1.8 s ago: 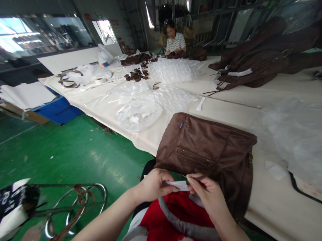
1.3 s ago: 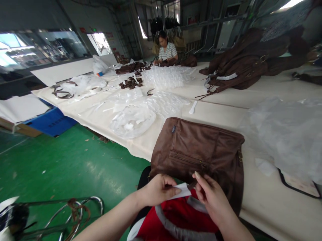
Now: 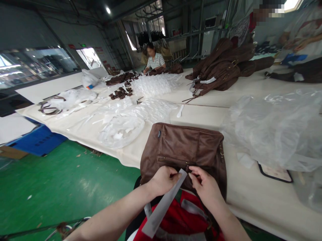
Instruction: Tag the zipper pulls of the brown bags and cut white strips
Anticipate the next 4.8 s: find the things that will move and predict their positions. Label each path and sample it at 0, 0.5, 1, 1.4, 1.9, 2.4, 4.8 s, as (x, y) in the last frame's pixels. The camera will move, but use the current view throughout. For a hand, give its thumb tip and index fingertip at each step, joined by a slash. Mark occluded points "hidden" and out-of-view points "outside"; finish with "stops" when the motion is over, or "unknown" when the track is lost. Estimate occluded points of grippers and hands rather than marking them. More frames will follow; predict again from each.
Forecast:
white strip: (166, 202) (168, 192) (178, 196) (175, 188) (175, 192) (183, 170) hidden
left hand: (181, 176)/(172, 184) (183, 170)/(180, 181) (187, 169)/(187, 178) (186, 167)/(188, 170) (187, 166)/(186, 166) (183, 168)/(184, 167) unknown
right hand: (192, 175)/(189, 169) (193, 173)/(188, 166) (194, 174)/(188, 167) (194, 175)/(189, 167) (193, 172)/(191, 170) (186, 171)/(184, 174) outside

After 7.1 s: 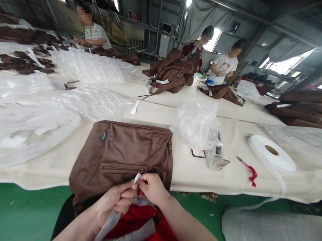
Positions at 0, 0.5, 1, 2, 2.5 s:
white strip: (126, 195) (135, 182) (117, 191) (138, 178) (135, 183)
left hand: (137, 183)/(132, 189) (136, 181)/(135, 192) (130, 191)/(135, 182) unknown
right hand: (138, 183)/(131, 187) (136, 183)/(136, 191) (137, 179)/(134, 195) (131, 178)/(134, 190) (136, 183)/(129, 186)

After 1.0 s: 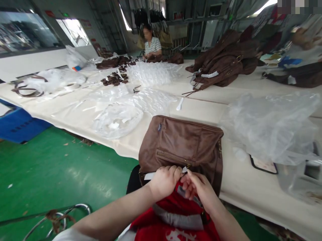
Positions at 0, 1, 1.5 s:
white strip: (169, 173) (185, 169) (184, 172)
right hand: (187, 169)/(182, 182) (179, 167)/(181, 178) (186, 172)/(178, 173)

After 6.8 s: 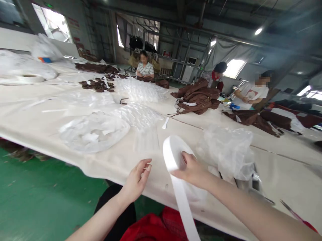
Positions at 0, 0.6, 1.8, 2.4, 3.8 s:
large roll of white strip: (182, 161) (179, 160) (182, 164) (186, 168) (179, 161)
left hand: (149, 168)/(152, 163) (162, 165)/(159, 157) (165, 153)/(159, 147) (166, 163)/(162, 152) (157, 155)/(154, 149)
right hand: (174, 173)/(183, 157) (175, 169)/(174, 163) (185, 189)/(181, 164) (183, 168)/(183, 157) (182, 168)/(180, 162)

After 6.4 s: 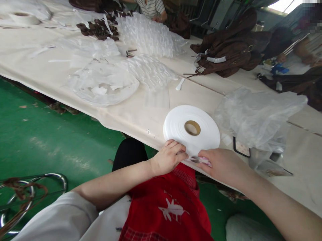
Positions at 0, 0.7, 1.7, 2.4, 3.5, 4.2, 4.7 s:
large roll of white strip: (192, 130) (193, 132) (195, 135) (194, 136) (192, 139) stops
red-handled scissors: (200, 161) (196, 161) (189, 163) (190, 164) (189, 171) stops
left hand: (183, 157)/(187, 158) (187, 158)/(188, 160) (184, 160)/(183, 160) (183, 164)/(184, 162) (179, 165)/(179, 165) (179, 168)/(182, 169) (178, 169)/(182, 170)
right hand: (200, 164)/(205, 165) (198, 162)/(201, 162) (193, 164)/(196, 164) (196, 165)/(199, 167) (191, 175)/(196, 176) (190, 173)/(194, 176) (193, 176)/(193, 182)

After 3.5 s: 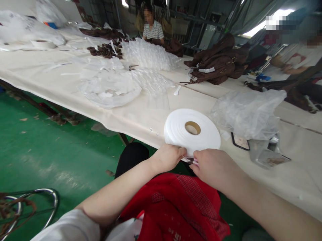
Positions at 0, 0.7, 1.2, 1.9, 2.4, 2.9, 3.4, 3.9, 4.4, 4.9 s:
red-handled scissors: (192, 160) (189, 160) (191, 162) (200, 162) (199, 160) (192, 160) (191, 160) (193, 162) stops
left hand: (183, 156)/(182, 157) (182, 158)/(185, 160) (182, 159)/(185, 160) (184, 158)/(186, 157) (187, 157)/(188, 159) (186, 157)/(188, 159) (184, 159)/(185, 162) (184, 160)/(185, 161) (185, 159)/(188, 161) (187, 156)/(189, 157)
right hand: (194, 163)/(199, 164) (194, 162)/(198, 166) (197, 165)/(197, 172) (201, 163)/(206, 166) (199, 161)/(205, 164) (193, 160)/(197, 161) (192, 159)/(197, 163) (197, 163)/(202, 166) (195, 161)/(199, 164) (195, 158)/(199, 162)

